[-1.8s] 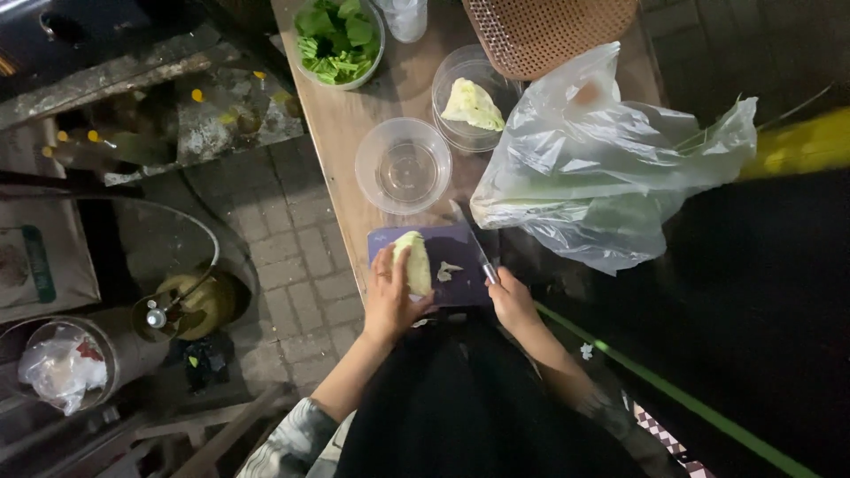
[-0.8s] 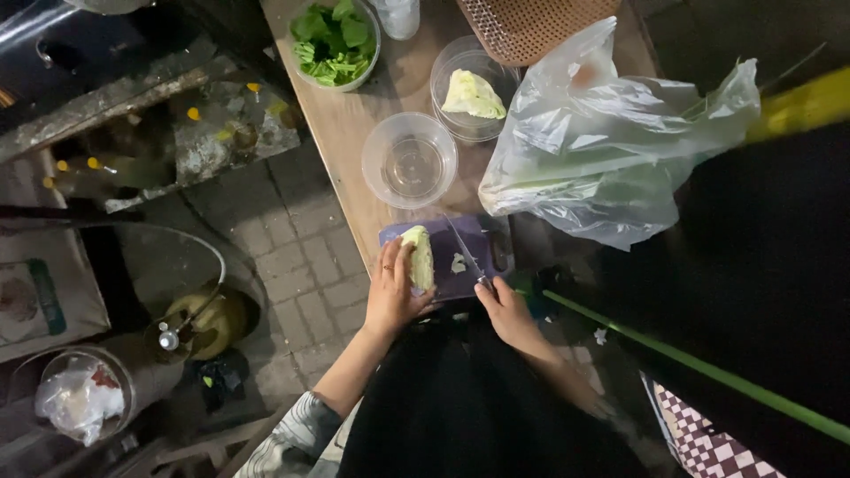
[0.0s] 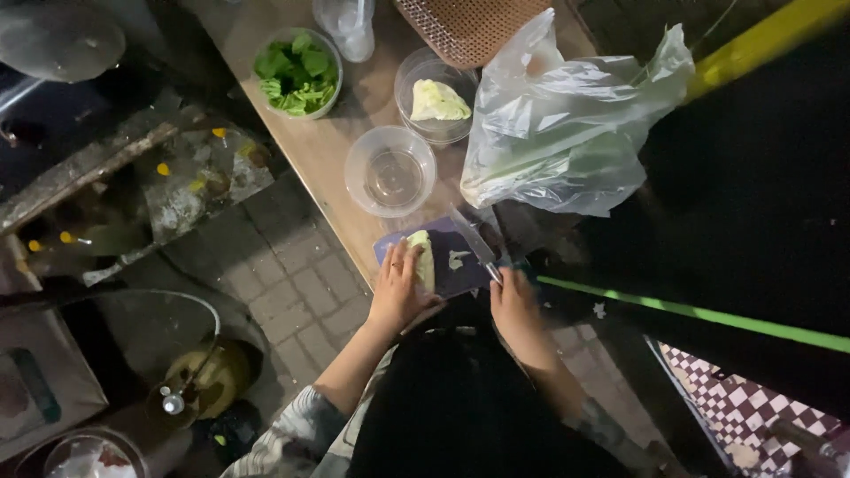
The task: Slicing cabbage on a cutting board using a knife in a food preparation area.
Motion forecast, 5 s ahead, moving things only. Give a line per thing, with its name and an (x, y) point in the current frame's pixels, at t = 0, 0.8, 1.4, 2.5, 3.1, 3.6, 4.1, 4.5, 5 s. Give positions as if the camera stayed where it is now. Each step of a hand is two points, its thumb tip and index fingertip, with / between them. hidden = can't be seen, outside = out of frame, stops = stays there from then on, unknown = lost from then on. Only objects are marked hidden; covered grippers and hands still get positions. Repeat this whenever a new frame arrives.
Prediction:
kitchen knife: (478, 248) (466, 228) stops
cabbage wedge: (420, 260) (421, 261) (418, 257) (418, 259) (416, 253) (409, 271) (419, 272) (450, 253) (417, 65)
large outer cabbage leaf: hidden hidden hidden hidden hidden (395, 233) (379, 245) (390, 260) (394, 272)
left hand: (437, 306)/(419, 247) (412, 272)/(409, 246) (408, 268)/(409, 252) (411, 272)/(410, 252) (396, 251)/(402, 238) (378, 250)/(380, 228) (366, 262)/(356, 241) (378, 272)/(367, 260) (382, 283)/(369, 272)
right hand: (493, 284)/(500, 275) (423, 294)/(435, 266) (419, 291)/(419, 271) (439, 292)/(431, 273) (433, 294)/(422, 268) (426, 290)/(418, 273) (434, 290)/(423, 273) (445, 280)/(447, 241) (418, 80)/(416, 43)

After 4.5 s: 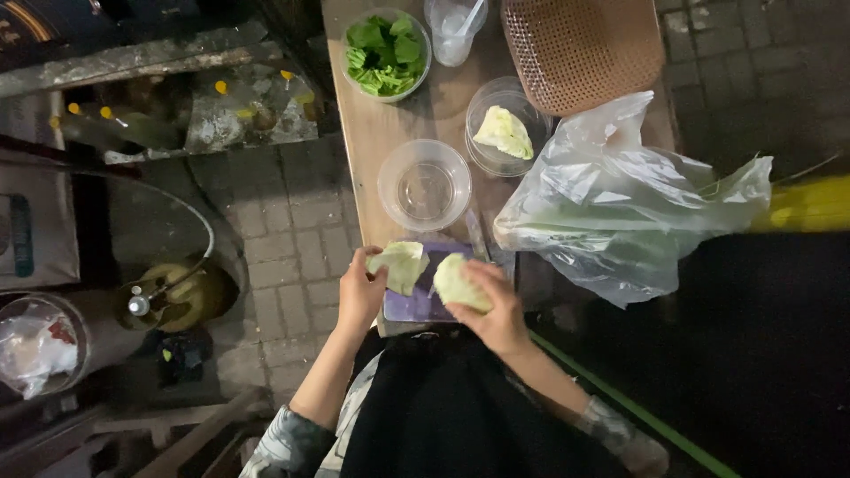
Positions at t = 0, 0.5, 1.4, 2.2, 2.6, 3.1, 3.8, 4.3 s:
cabbage wedge: (460, 283) (502, 94) (490, 99) (493, 107) (488, 108) (483, 101) (495, 100) (495, 100)
large outer cabbage leaf: (400, 264) (398, 277) (383, 281) (371, 289) (368, 285) (366, 283) (342, 261) (357, 270)
left hand: (383, 271)/(378, 255) (383, 283)/(375, 267) (369, 288)/(369, 274) (355, 293)/(358, 281) (352, 291)/(353, 277) (349, 290)/(352, 276) (323, 264)/(317, 235) (342, 275)/(346, 254)
right hand: (444, 307)/(461, 271) (496, 108)/(509, 73) (491, 86)/(496, 74) (514, 111)/(496, 83) (506, 107)/(484, 79) (501, 119)/(486, 62) (414, 284)/(409, 265) (429, 279)/(440, 261)

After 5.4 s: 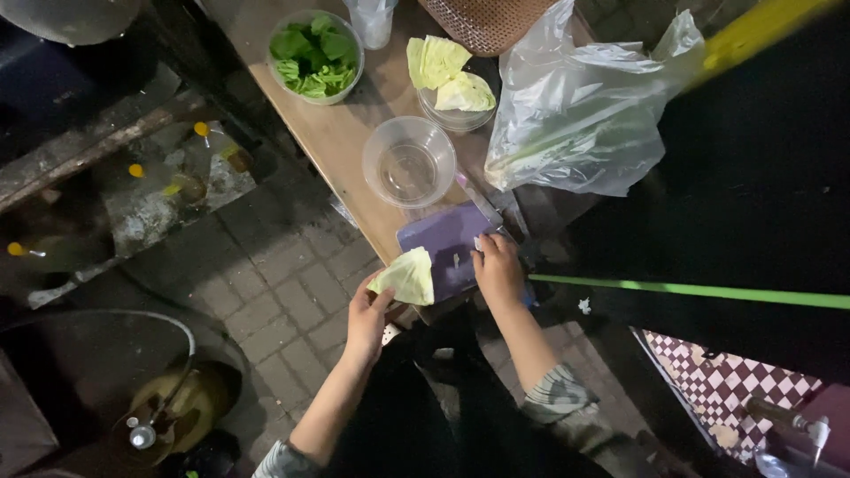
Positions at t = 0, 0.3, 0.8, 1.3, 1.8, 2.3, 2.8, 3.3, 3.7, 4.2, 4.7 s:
kitchen knife: (490, 215) (490, 215) (490, 215) (490, 215) (490, 215) (490, 215) (493, 216) (490, 233) (499, 266) (495, 270) (516, 264)
large outer cabbage leaf: (406, 278) (412, 272) (418, 265) (435, 261) (449, 250) (452, 247) (452, 250) (450, 247) (454, 249) (442, 241) (481, 244)
small cabbage leaf piece: (478, 244) (475, 247) (447, 260) hidden hidden hidden hidden hidden hidden (467, 251) (462, 253)
left hand: (391, 288)/(385, 271) (398, 285)/(390, 268) (409, 279)/(398, 263) (428, 290)/(424, 246) (454, 269)/(454, 266) (455, 269)/(453, 263) (454, 273)/(454, 254) (455, 268)/(452, 242) (464, 278)/(454, 240) (454, 265)/(432, 215) (482, 276)/(480, 226)
right hand: (475, 254)/(482, 238) (472, 251)/(475, 250) (441, 265)/(442, 257) (451, 262)/(449, 245) (479, 263)/(476, 245) (477, 257)/(473, 234) (508, 255)/(515, 229) (496, 266)/(498, 270) (503, 292)/(496, 306) (501, 300)/(493, 314) (512, 286)/(516, 297)

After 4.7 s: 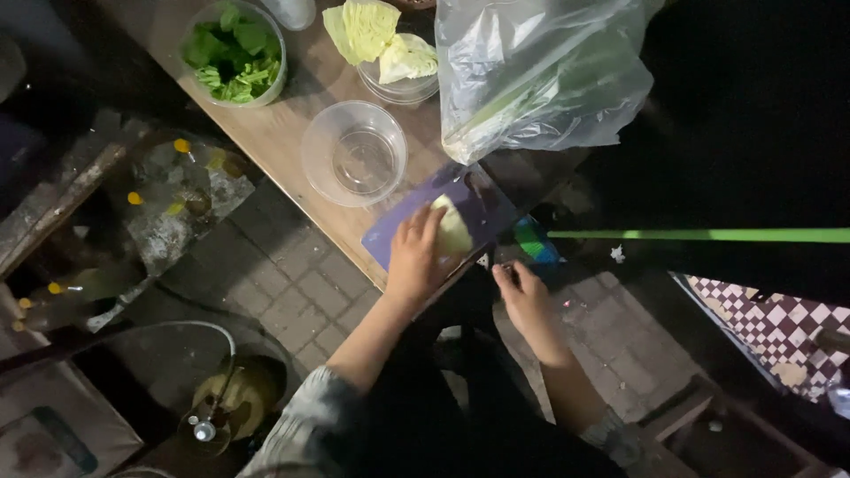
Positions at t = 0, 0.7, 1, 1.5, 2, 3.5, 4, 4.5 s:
kitchen knife: (490, 244) (489, 235) (495, 233) (488, 259) (479, 272) (445, 279) (436, 268) (439, 273)
large outer cabbage leaf: (450, 227) (449, 204) stops
small cabbage leaf piece: (432, 240) (432, 241) (432, 240) (402, 240) (405, 241) (411, 242) stops
left hand: (458, 260)/(444, 209) (444, 260)/(418, 231) (433, 255)/(427, 250) (398, 241)/(390, 234) (399, 247)/(397, 239) (410, 254)/(414, 247) stops
right hand: (491, 267)/(505, 275) (496, 271)/(492, 283) (501, 272)/(499, 285) (490, 281)/(492, 292) (471, 297)/(473, 298) (457, 301)/(465, 308) (449, 288)/(455, 293) (447, 293)/(462, 301)

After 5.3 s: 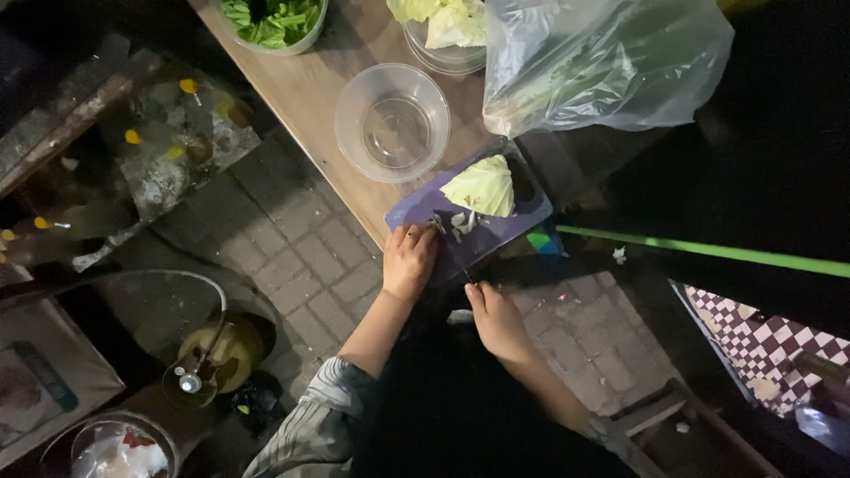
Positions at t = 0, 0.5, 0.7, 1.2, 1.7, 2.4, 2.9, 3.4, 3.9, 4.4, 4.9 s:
kitchen knife: (458, 262) (456, 258) (453, 249) (455, 259) (452, 253) (451, 254) (447, 251) stops
right hand: (465, 284)/(475, 288) (466, 282)/(476, 284) (466, 273)/(468, 275) (464, 285)/(471, 287) (464, 280)/(465, 279) (463, 281)/(465, 282) (459, 276)/(464, 277) stops

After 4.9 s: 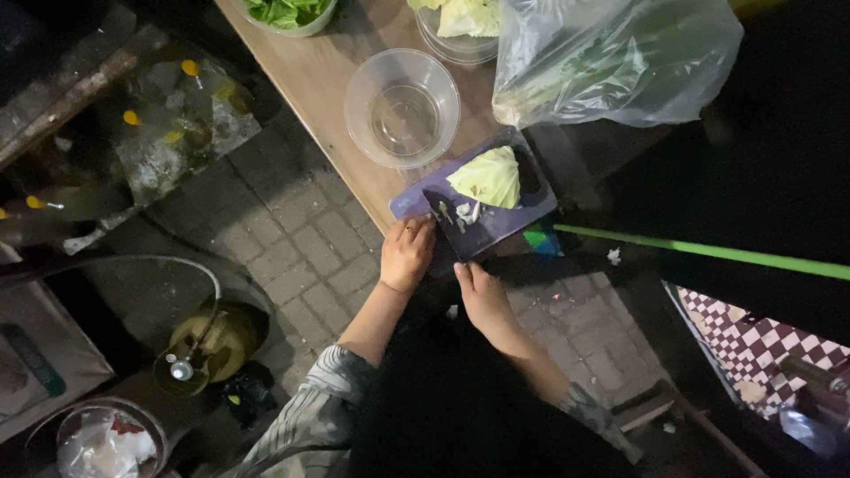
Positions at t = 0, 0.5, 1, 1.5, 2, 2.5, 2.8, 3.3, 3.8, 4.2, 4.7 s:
kitchen knife: (448, 239) (453, 249) (448, 241) (446, 238) (449, 247) (449, 240) (480, 242) (491, 238) (492, 233) (497, 223) (486, 235)
left hand: (431, 227)/(433, 225) (429, 233)/(434, 224) (431, 234)/(434, 223) (430, 235)/(433, 223) (428, 235)/(431, 224) (431, 235)/(433, 223) (441, 223)/(445, 213) (458, 216)/(460, 210) (469, 218)/(471, 209) (469, 218)/(474, 208) (425, 219)/(427, 208)
right hand: (460, 263)/(462, 266) (466, 275)/(470, 282) (460, 264)/(462, 271) (454, 259)/(459, 264) (462, 273)/(466, 282) (457, 261)/(465, 262) (482, 267)/(481, 274) (498, 270)/(495, 286) (499, 267)/(497, 276) (504, 261)/(498, 273) (494, 259)/(487, 279)

